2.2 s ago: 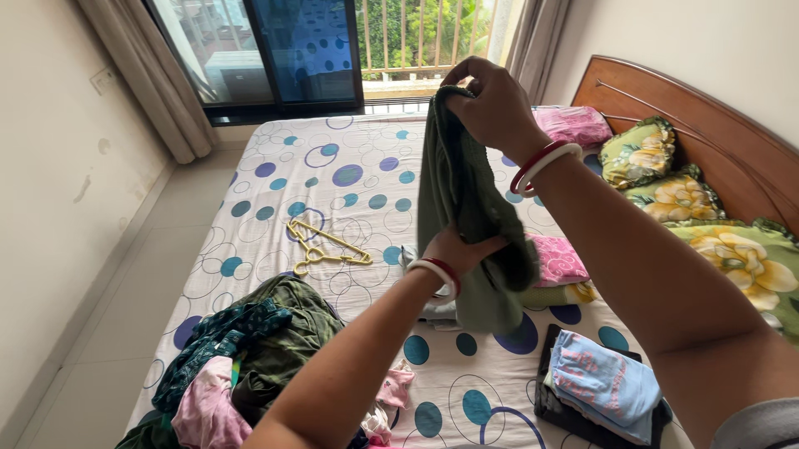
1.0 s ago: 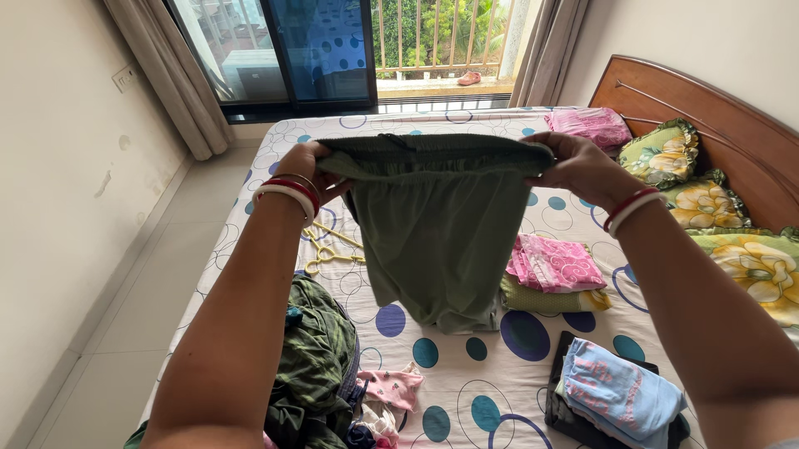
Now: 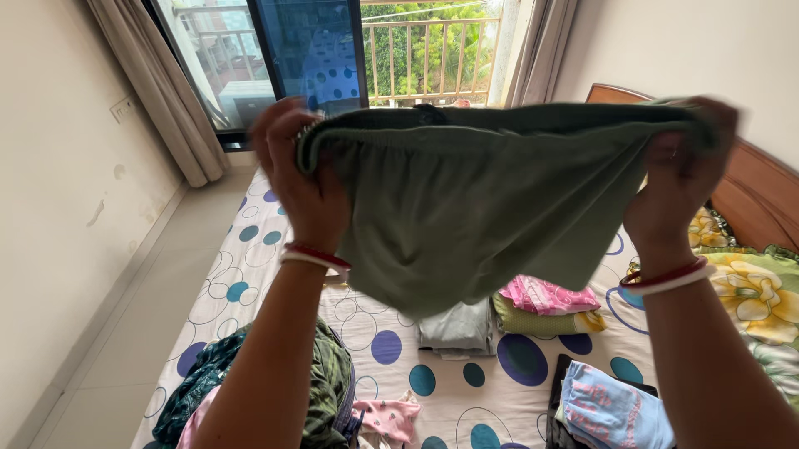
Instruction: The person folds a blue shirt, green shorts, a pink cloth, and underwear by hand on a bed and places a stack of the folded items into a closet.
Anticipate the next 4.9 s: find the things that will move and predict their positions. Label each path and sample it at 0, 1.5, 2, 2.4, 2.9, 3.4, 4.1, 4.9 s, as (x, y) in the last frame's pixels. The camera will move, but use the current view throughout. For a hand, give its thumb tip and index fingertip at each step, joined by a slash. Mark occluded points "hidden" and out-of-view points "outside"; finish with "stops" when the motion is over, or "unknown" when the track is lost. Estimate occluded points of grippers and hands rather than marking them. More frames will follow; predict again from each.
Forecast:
green shorts: (481, 200) (538, 297) (508, 432) (509, 411) (509, 400) (509, 400) (509, 400) hidden
stack of folded clothes topped by a light blue shirt: (612, 409) (612, 409) (612, 409) (612, 409) (627, 423) (621, 425) outside (511, 448)
left hand: (320, 144)/(314, 126) (490, 307)/(499, 292) outside (475, 420)/(455, 393) (569, 415)/(555, 384) (606, 403)/(571, 397) outside (488, 427)/(475, 435)
right hand: (662, 124)/(668, 112) (572, 322)/(571, 298) outside (527, 412)/(530, 395) (648, 433)/outside (651, 435)/outside (519, 421)/(505, 395) (529, 439)/(526, 447)

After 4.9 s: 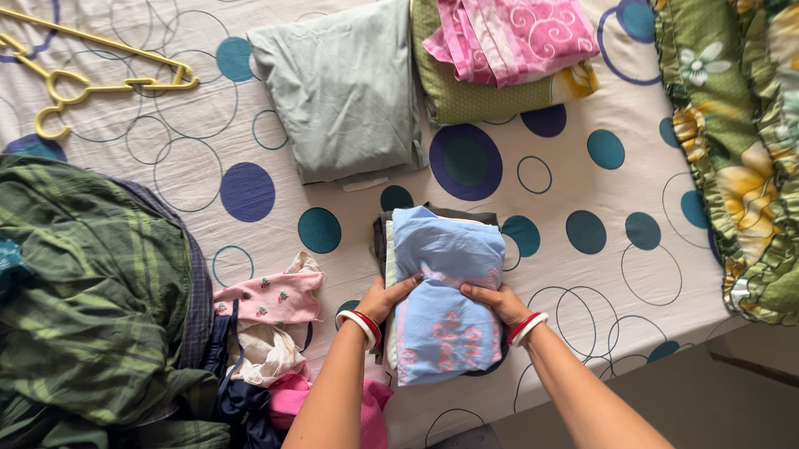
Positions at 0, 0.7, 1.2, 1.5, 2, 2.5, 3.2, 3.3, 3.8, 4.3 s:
stack of folded clothes topped by a light blue shirt: (443, 294) (44, 397) hidden hidden hidden hidden hidden outside hidden hidden
left hand: (416, 279)/(402, 274) outside unknown
right hand: (464, 287)/(460, 282) (47, 359)/(70, 306) unknown

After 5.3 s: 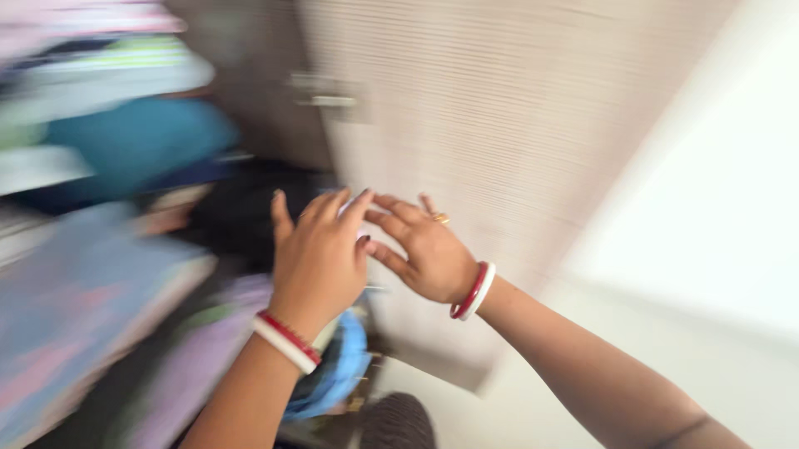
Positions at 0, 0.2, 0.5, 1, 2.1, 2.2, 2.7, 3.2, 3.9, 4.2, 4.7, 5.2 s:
left hand: (365, 243)/(367, 192) (615, 252)/(637, 226) outside outside unknown
right hand: (369, 251)/(365, 211) (607, 285)/(618, 252) outside outside unknown

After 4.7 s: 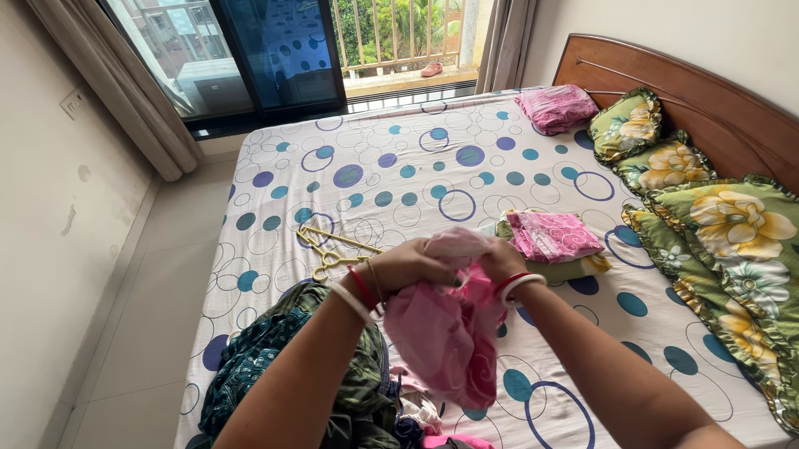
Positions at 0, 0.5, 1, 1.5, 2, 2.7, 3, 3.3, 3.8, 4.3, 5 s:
pink patterned cloth: (447, 318) (435, 297) (440, 307) (421, 304) (425, 285) (439, 304) (412, 288) (409, 287) (409, 293) (406, 280) (478, 303)
left hand: (453, 277)/(465, 263) (382, 252)/(383, 256) (409, 274)/(414, 263) (359, 255)/(348, 260) (396, 273)/(421, 247) (375, 260)/(385, 260) (382, 244)/(395, 240) (408, 258)/(412, 259) (368, 234)/(379, 228) (391, 276)/(396, 261) (426, 265)/(431, 265)
right hand: (463, 243)/(460, 243) (457, 262)/(436, 261) (457, 272)/(459, 269) (450, 286)/(440, 256) (464, 250)/(469, 242) (487, 250)/(468, 244) (439, 282)/(426, 268) (450, 244)/(434, 237) (468, 253)/(456, 237) (473, 213)/(452, 196) (480, 125)/(480, 110)

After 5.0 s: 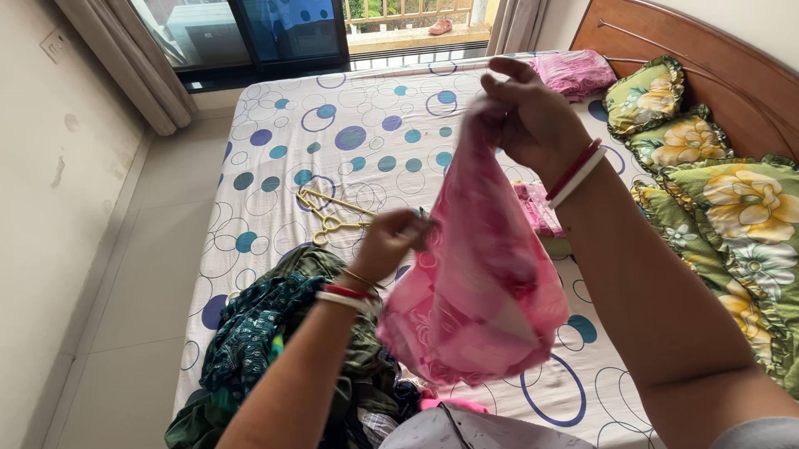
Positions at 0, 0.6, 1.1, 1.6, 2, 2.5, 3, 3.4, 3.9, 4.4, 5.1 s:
pink patterned cloth: (477, 268) (462, 247) (429, 305) (391, 248) (417, 287) (438, 280) (448, 298) (449, 283) (438, 271) (461, 222) (471, 268)
left hand: (425, 228)/(430, 229) (396, 207)/(388, 198) (405, 148)/(410, 163) (365, 157)/(355, 173) (434, 235)/(415, 225) (426, 237)/(424, 216) (445, 262)/(439, 231) (417, 222)/(420, 217) (443, 165)/(434, 140) (363, 231)/(353, 223) (361, 129)/(378, 101)
right hand: (491, 78)/(492, 62) (533, 104)/(543, 91) (411, 228)/(429, 200) (437, 206)/(430, 213) (441, 199)/(436, 195) (446, 192)/(438, 193) (444, 204)/(437, 201) (466, 191)/(459, 180) (459, 183)/(450, 173) (606, 86)/(598, 79) (639, 87)/(618, 101)

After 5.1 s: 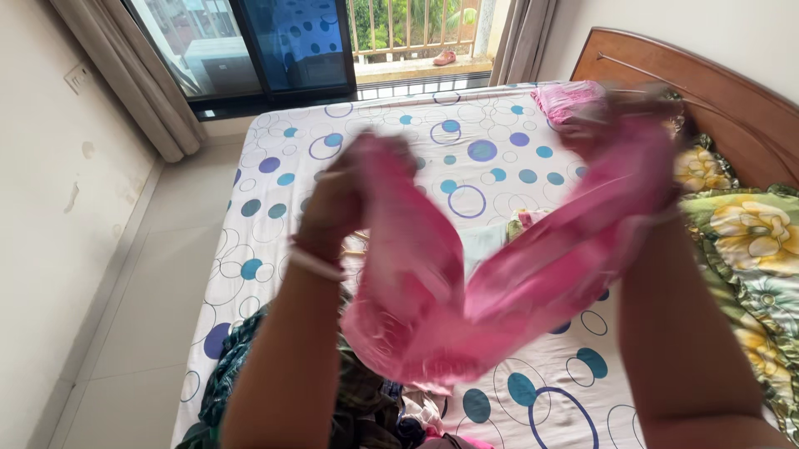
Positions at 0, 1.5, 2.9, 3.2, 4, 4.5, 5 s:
pink patterned cloth: (474, 293) (521, 266) (553, 389) (564, 383) (548, 386) (535, 412) (535, 412)
left hand: (371, 161)/(388, 137) (473, 149)/(477, 153) (480, 425)/(479, 429) (559, 340)/(553, 333) (483, 412)/(484, 410) (485, 433)/(474, 423) (528, 348)/(525, 347)
right hand: (630, 125)/(611, 138) (619, 188)/(619, 173) outside (622, 427)/(624, 415) outside outside (595, 422)/(596, 432)

